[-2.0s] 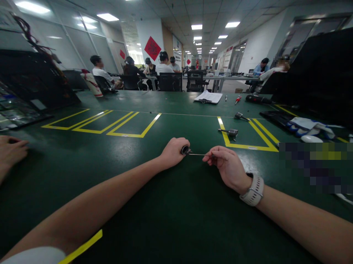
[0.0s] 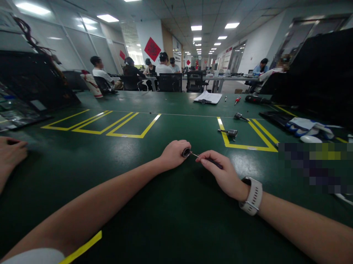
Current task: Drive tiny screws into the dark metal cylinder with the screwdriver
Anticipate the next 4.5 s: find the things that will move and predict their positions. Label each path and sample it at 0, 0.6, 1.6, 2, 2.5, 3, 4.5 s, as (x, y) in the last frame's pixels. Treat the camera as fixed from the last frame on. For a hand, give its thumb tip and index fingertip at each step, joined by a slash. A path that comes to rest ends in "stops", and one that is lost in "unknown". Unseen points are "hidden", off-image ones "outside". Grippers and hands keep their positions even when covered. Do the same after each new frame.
dark metal cylinder: (186, 153) (186, 153) (187, 154) (185, 151) (180, 144) (182, 146) hidden
purple-handled screwdriver: (210, 161) (207, 156) (207, 157) (207, 157) (213, 151) (212, 148) (187, 154)
left hand: (190, 153)/(188, 154) (188, 153)/(188, 154) (186, 154)/(188, 155) (187, 151)/(187, 152) (185, 147)/(182, 145) (190, 144)/(187, 146) (181, 164)/(183, 157)
right hand: (203, 160)/(197, 161) (206, 155)/(201, 157) (206, 155)/(202, 158) (208, 155)/(205, 156) (206, 152)/(206, 150) (207, 147)/(205, 147) (181, 160)/(180, 156)

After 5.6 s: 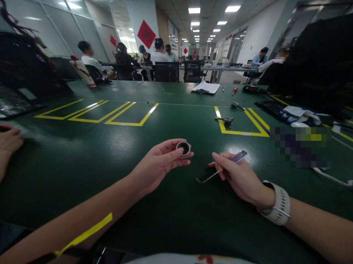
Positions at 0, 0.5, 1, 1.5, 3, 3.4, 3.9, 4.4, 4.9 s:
dark metal cylinder: (183, 148) (186, 155) (188, 160) (188, 161) (189, 165) (185, 164) (185, 160) (186, 159) (190, 165)
purple-handled screwdriver: (226, 165) (227, 195) (228, 194) (227, 173) (215, 202) (228, 182) (225, 173) (226, 197) (220, 194)
left hand: (184, 150)/(187, 143) (187, 162)/(189, 146) (190, 169)/(193, 151) (190, 167)/(192, 152) (193, 166)/(192, 159) (189, 163)/(189, 157) (187, 165)/(189, 153) (189, 165)/(187, 152) (192, 169)/(193, 158)
right hand: (213, 153)/(221, 172) (208, 183)/(217, 198) (212, 190)/(213, 198) (214, 160)/(217, 179) (198, 193)/(201, 197) (216, 173)/(208, 179) (208, 162)/(208, 181) (210, 184)/(207, 195) (205, 187)/(199, 186)

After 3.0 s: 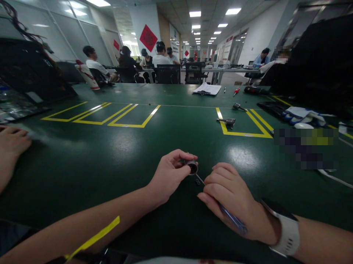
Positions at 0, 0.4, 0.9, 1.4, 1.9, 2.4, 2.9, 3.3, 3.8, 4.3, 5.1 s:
dark metal cylinder: (191, 166) (188, 165) (188, 162) (189, 161) (193, 167) (191, 170) (188, 161) (190, 159) (189, 158) (195, 169) (186, 159)
purple-handled screwdriver: (218, 205) (232, 184) (228, 175) (229, 199) (224, 196) (219, 204) (228, 175) (225, 176) (231, 201) (225, 199) (225, 191)
tiny black ring-shaped fastener: hidden hidden hidden hidden (195, 181) (195, 181) (195, 181) (196, 181) (197, 173) hidden hidden
left hand: (196, 168)/(194, 161) (191, 165)/(191, 158) (190, 166)/(191, 154) (191, 166)/(189, 154) (195, 170)/(195, 159) (194, 171)/(194, 165) (192, 167)/(192, 155) (192, 163)/(189, 151) (192, 163)/(191, 152) (198, 172)/(200, 160) (189, 166)/(191, 149)
right hand: (201, 195)/(203, 199) (219, 174)/(210, 181) (210, 163)/(211, 183) (213, 186)/(210, 197) (208, 188)/(202, 188) (204, 196)/(200, 194) (214, 166)/(210, 182) (208, 166)/(208, 184) (215, 190)/(208, 197) (210, 190)/(204, 191) (211, 186)/(204, 188)

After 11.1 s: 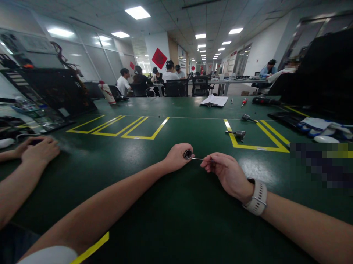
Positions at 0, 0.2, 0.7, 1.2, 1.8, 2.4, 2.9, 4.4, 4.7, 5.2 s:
right hand: (211, 156)/(206, 161) (211, 156)/(206, 161) (212, 156)/(207, 162) (211, 157)/(207, 165) (202, 163)/(196, 164) (204, 163)/(197, 165) (207, 158)/(201, 161) (209, 157)/(204, 162) stops

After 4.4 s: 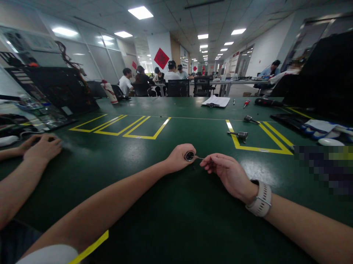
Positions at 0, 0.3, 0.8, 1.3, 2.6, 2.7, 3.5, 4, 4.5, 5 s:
right hand: (211, 158)/(206, 162) (212, 157)/(206, 161) (211, 157)/(206, 162) (209, 159)/(204, 162) (211, 159)/(206, 163) (207, 162)/(202, 163) (204, 165)/(198, 168) (210, 159)/(205, 163) (208, 163)/(201, 166) (212, 158)/(206, 162)

